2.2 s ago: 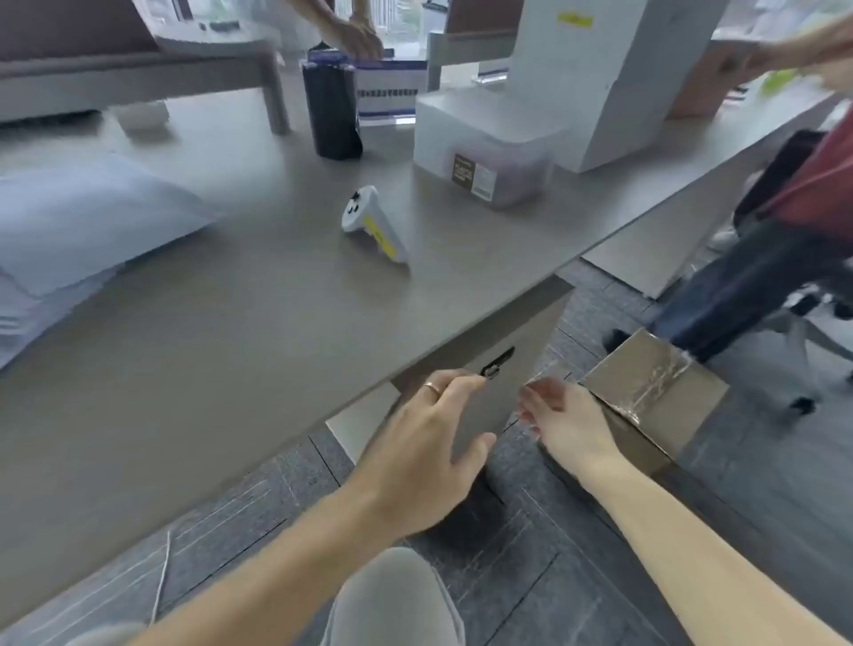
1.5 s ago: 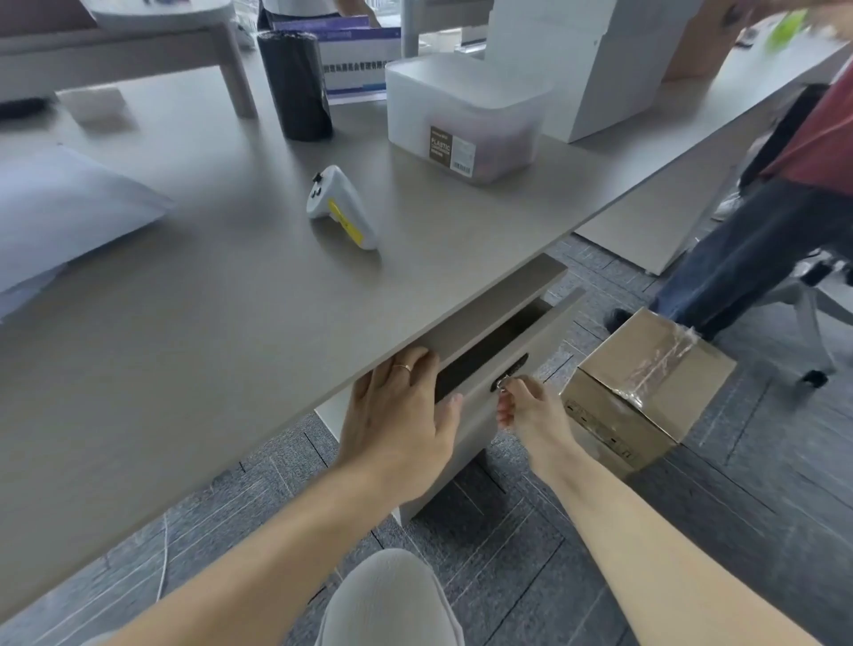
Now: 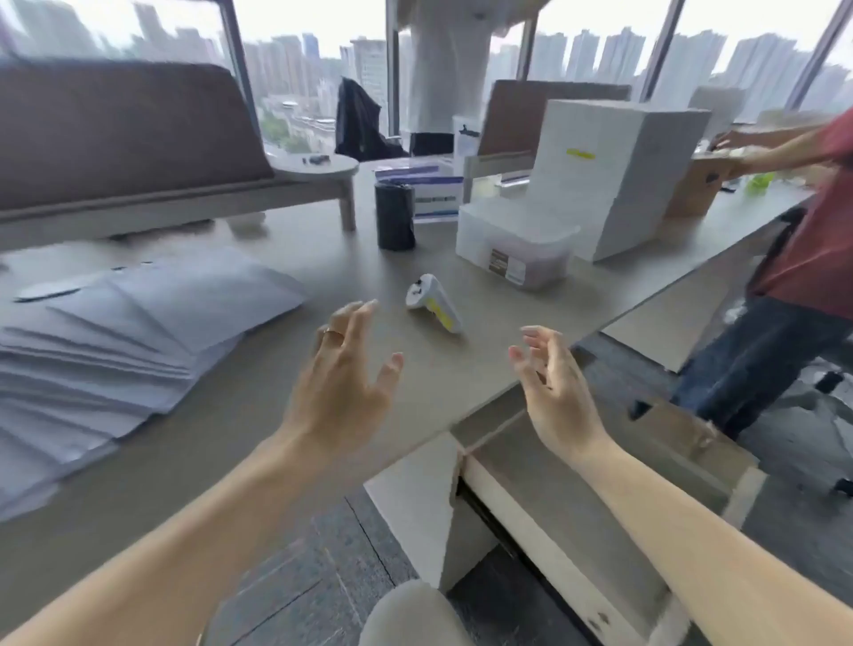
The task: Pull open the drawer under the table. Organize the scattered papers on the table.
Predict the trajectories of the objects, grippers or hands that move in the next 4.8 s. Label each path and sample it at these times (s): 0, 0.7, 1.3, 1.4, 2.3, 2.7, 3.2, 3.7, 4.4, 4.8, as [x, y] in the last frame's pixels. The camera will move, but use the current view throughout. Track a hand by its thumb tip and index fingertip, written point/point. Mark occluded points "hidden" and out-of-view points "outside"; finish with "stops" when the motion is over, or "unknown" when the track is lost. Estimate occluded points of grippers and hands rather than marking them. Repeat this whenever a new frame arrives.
stack of white papers: [120, 349] outside outside outside outside outside outside outside outside outside
left hand: [397, 355]/[378, 300] outside outside outside outside outside outside outside outside outside
right hand: [512, 348]/[518, 332] [233, 297]/[278, 274] [165, 326]/[197, 305] [163, 343]/[182, 325] [104, 361]/[137, 366] [45, 310]/[97, 299] [9, 230]/outside [69, 253]/[44, 240] [121, 382]/[148, 352] [110, 364]/[108, 356]

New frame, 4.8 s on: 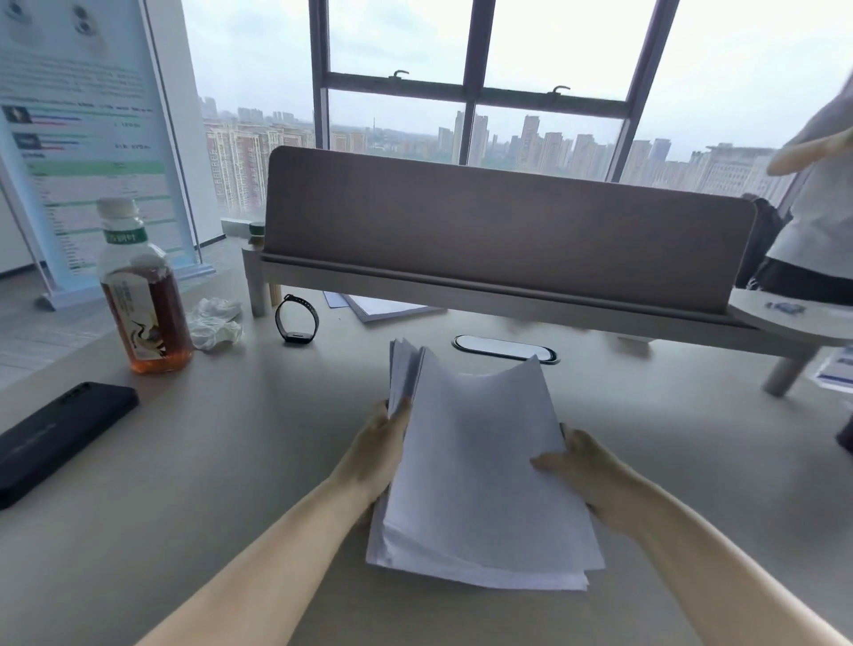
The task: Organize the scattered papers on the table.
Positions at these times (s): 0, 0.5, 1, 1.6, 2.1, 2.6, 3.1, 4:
stack of white papers: [480, 469] [502, 351] [515, 371] [524, 376] [529, 385] [526, 360] [519, 375] [539, 328]
left hand: [412, 411]/[418, 409] [432, 355]/[423, 316] [454, 338]/[437, 316] [493, 260]/[406, 113] [484, 278]/[509, 177] [445, 327]/[440, 301] [418, 362]/[429, 350] [447, 228]/[437, 234]
right hand: [536, 467]/[527, 451] [552, 377]/[579, 331] [568, 377]/[597, 344] [582, 387]/[598, 346] [593, 379]/[594, 348] [604, 358]/[607, 329] [596, 374]/[601, 346] [673, 398]/[688, 379]

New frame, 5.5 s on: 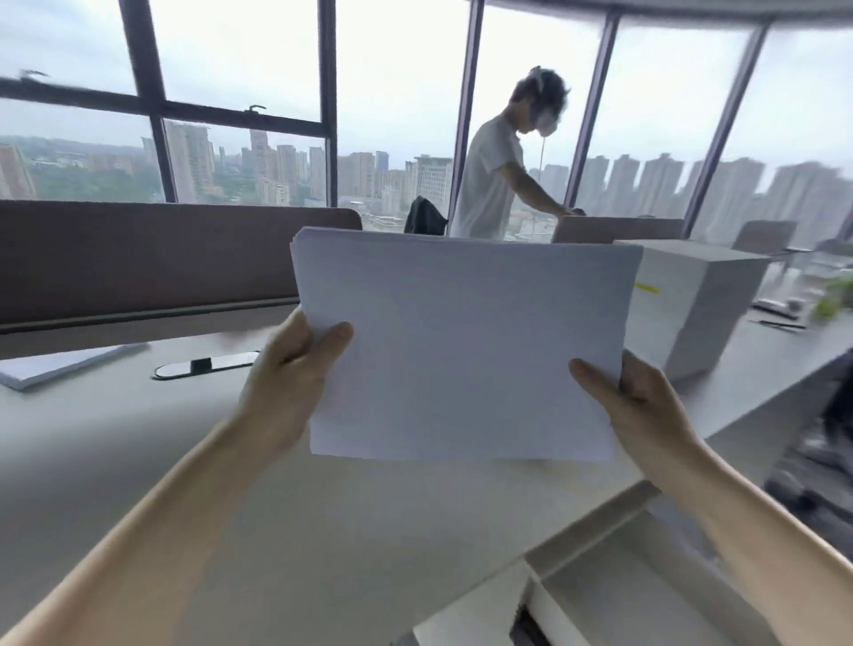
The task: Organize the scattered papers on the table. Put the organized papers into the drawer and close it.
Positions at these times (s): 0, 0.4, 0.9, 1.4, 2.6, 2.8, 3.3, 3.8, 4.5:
beige desk drawer: [653, 593] [653, 593] [653, 593] [653, 593] [653, 593] [653, 593] outside [667, 579] [637, 548]
stack of white papers: [467, 346] [838, 582] outside [698, 625] [696, 645] [710, 640] [710, 640] [710, 640] hidden
left hand: [350, 336]/[354, 319] [613, 476]/[634, 485] [643, 562]/[620, 515] [605, 544]/[590, 498] [618, 566]/[610, 516] [617, 571]/[607, 521] [626, 582]/[607, 528] [622, 573]/[609, 524] [608, 583]/[612, 525]
right hand: [574, 366]/[563, 351] outside outside outside outside outside outside [646, 580]/[674, 572] [591, 547]/[610, 532]

